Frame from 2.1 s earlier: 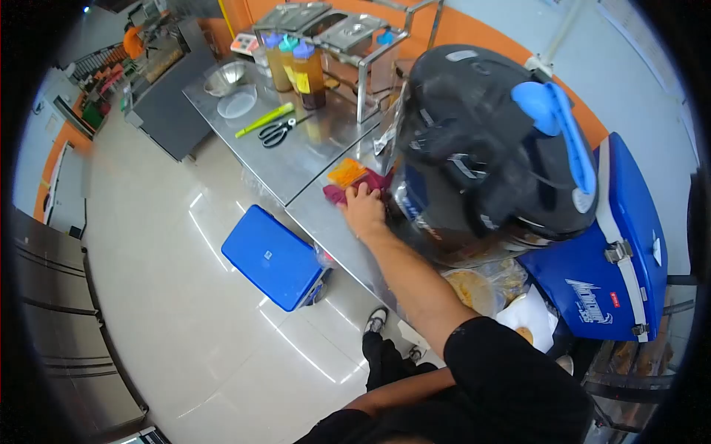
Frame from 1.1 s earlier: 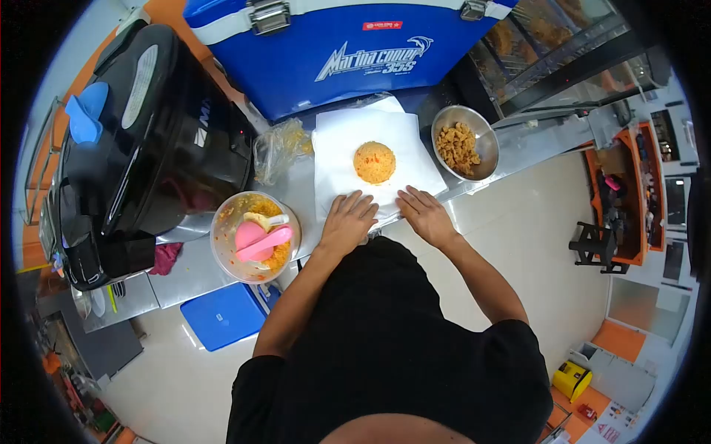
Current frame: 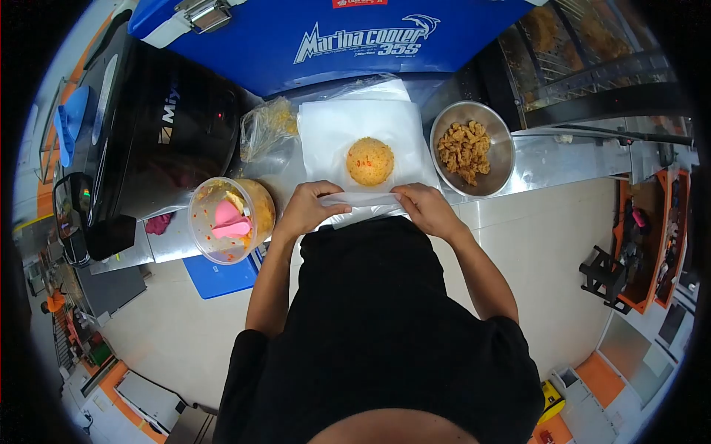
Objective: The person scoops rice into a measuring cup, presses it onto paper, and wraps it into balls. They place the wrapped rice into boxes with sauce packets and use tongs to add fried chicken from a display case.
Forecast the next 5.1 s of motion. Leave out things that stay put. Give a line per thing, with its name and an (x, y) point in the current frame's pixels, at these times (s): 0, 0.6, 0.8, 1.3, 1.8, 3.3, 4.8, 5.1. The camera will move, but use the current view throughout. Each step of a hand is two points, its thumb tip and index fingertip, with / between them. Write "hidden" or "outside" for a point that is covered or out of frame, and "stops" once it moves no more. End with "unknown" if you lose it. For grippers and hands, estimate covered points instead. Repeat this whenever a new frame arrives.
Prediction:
white paper wrapper with rice ball: (364, 164) (363, 165) (363, 163) (358, 152) (359, 151) (363, 149) (356, 173) (373, 169)
left hand: (344, 201)/(341, 197) (323, 163)/(318, 160) (326, 169)/(314, 157) (393, 203)/(378, 165) unknown
right hand: (398, 199)/(395, 193) (406, 164)/(406, 159) (404, 160)/(405, 156) (375, 123)/(377, 107) (376, 121)/(376, 115) (393, 128)/(387, 121) (388, 176)/(375, 155) (387, 186)/(386, 160)

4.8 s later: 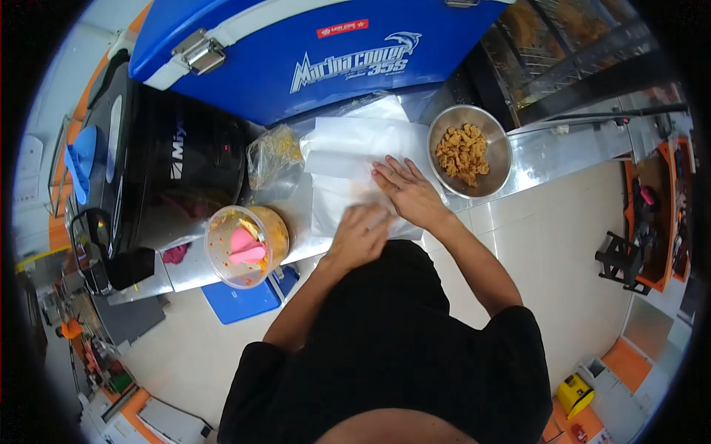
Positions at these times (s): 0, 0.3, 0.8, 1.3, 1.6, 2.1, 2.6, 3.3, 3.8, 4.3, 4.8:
white paper wrapper with rice ball: (361, 191) (377, 186) (376, 184) (373, 183) (374, 182) (374, 180) (373, 176) (372, 178) (374, 178) (374, 164) (362, 161)
left hand: (380, 231)/(388, 216) (372, 203)/(369, 172) (369, 208)/(354, 175) (354, 204)/(350, 175) (350, 205)/(351, 176) (343, 192)/(349, 186) (350, 181)/(350, 158) (348, 179)/(346, 173) (361, 195)/(354, 183) (360, 187)/(354, 180) (353, 188)/(352, 183)
right hand: (392, 191)/(377, 172) (391, 200)/(388, 175) (382, 209)/(404, 178) (391, 207)/(403, 176) (402, 204)/(401, 185) (405, 193)/(399, 186) (404, 178)/(404, 163) (400, 191)/(397, 186) (394, 204)/(395, 184) (389, 173)/(389, 162) (382, 164)/(377, 151)

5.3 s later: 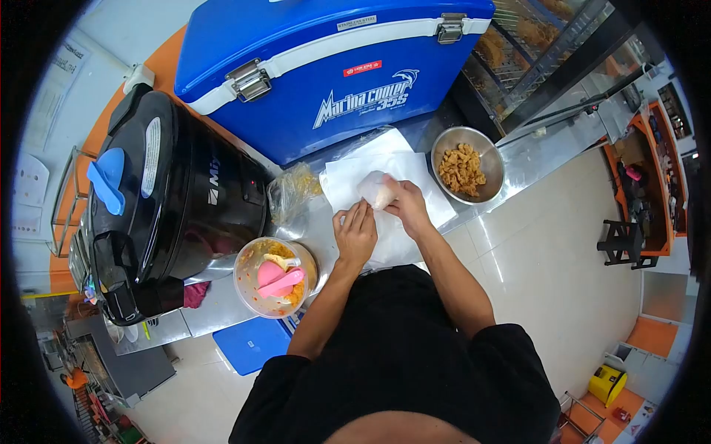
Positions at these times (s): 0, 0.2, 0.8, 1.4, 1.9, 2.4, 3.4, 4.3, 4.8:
white paper wrapper with rice ball: (377, 190) (375, 187) (362, 203) (500, 181) (521, 160) stops
pink measuring cup: (276, 279) (276, 279) (276, 279) (276, 279) (276, 279) (276, 279) (262, 301) (276, 287) (263, 297)
cream rice paddle: (282, 262) (282, 262) (282, 262) (282, 262) (282, 262) (282, 262) (261, 270) (291, 279) (292, 271)
left hand: (368, 214)/(369, 207) (367, 210)/(368, 203) (362, 221)/(362, 218) (454, 222)/(456, 204) (415, 224)/(402, 202) (401, 243)/(392, 223) (247, 324)/(258, 321) (257, 314)/(272, 318) (246, 322)/(261, 322)
right hand: (389, 182)/(384, 183) (386, 181)/(379, 183) (376, 196)/(373, 196) (515, 184)/(510, 178) (533, 160)/(531, 157) (374, 248)/(365, 235) (266, 278)/(262, 267) (285, 277)/(292, 269) (282, 261)/(289, 258)

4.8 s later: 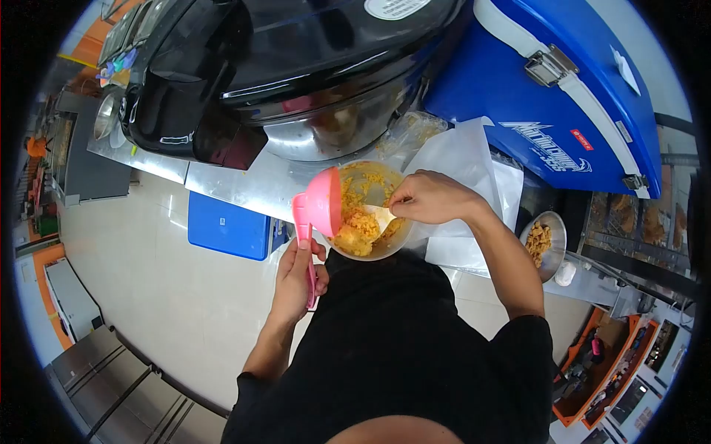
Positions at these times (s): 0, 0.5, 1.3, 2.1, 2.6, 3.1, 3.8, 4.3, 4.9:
pink measuring cup: (317, 213) (325, 219) (355, 225) (326, 194) (329, 200) (319, 201) (348, 213) (345, 209) (331, 207)
cream rice paddle: (378, 216) (402, 204) (386, 212) (360, 214) (365, 223) (372, 218) (402, 200) (415, 200) (406, 204)
left hand: (302, 239)/(318, 249) (313, 244)/(327, 256) (334, 244)/(336, 265) (304, 220)/(333, 228) (305, 220)/(333, 229) (299, 225)/(307, 241) (331, 229)/(340, 250) (323, 230)/(326, 249) (310, 227)/(309, 248)
right hand: (398, 209)/(396, 208) (434, 203)/(429, 204) (437, 269)/(435, 238) (383, 228)/(387, 227) (381, 225)/(387, 226) (393, 216)/(398, 215) (433, 229)/(429, 219) (435, 262)/(436, 224) (444, 242)/(445, 218)

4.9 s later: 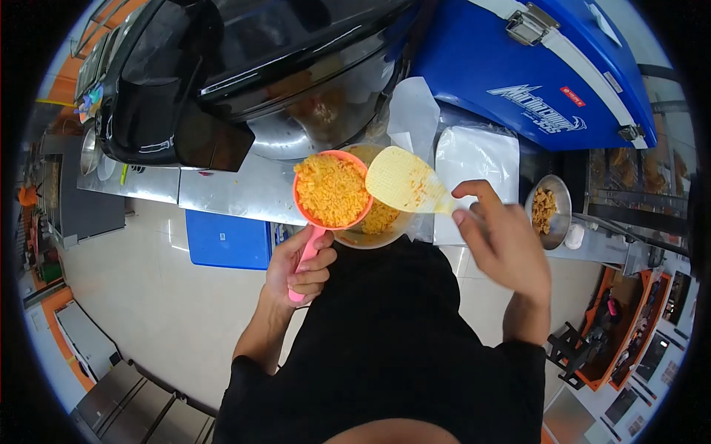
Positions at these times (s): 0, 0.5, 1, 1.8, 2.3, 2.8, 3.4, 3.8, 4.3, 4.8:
pink measuring cup: (330, 201) (330, 201) (335, 198) (330, 203) (349, 212) (353, 213) (351, 224) (355, 222) (348, 223) (325, 195)
cream rice paddle: (408, 184) (395, 188) (400, 192) (407, 199) (393, 194) (383, 211) (363, 212) (375, 187) (375, 197) (368, 188)
left hand: (310, 223)/(314, 245) (308, 221)/(311, 242) (310, 223)/(323, 236) (309, 230)/(318, 249) (331, 233)/(344, 251) (339, 235)/(355, 249) (341, 238)/(340, 262) (337, 239)/(338, 264) (334, 238)/(334, 260) (307, 222)/(330, 232)
right hand: (455, 215)/(452, 191) (414, 207)/(414, 204) (389, 218)/(392, 217) (435, 201)/(428, 198) (420, 235)/(424, 225) (395, 267)/(406, 239) (398, 273)/(389, 233) (413, 244)/(406, 204) (423, 241)/(418, 206) (378, 209)/(379, 207)

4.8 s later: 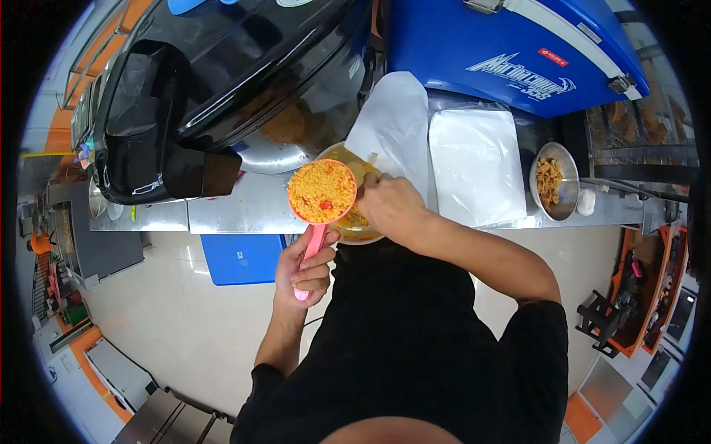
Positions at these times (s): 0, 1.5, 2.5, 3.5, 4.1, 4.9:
pink measuring cup: (320, 201) (311, 205) (344, 224) (323, 207) (317, 203) (323, 205)
cream rice paddle: (362, 186) (407, 201) (357, 208) (379, 192) (353, 215) (410, 200)
left hand: (308, 229)/(330, 236) (302, 234)/(312, 251) (335, 242)/(341, 265) (313, 232)/(317, 252) (308, 229)/(311, 248) (312, 232)/(317, 252)
right hand: (375, 206)/(377, 203) (449, 193)/(439, 193) (411, 250)/(403, 214) (403, 213)/(404, 206) (360, 210)/(372, 207) (459, 211)/(457, 202)

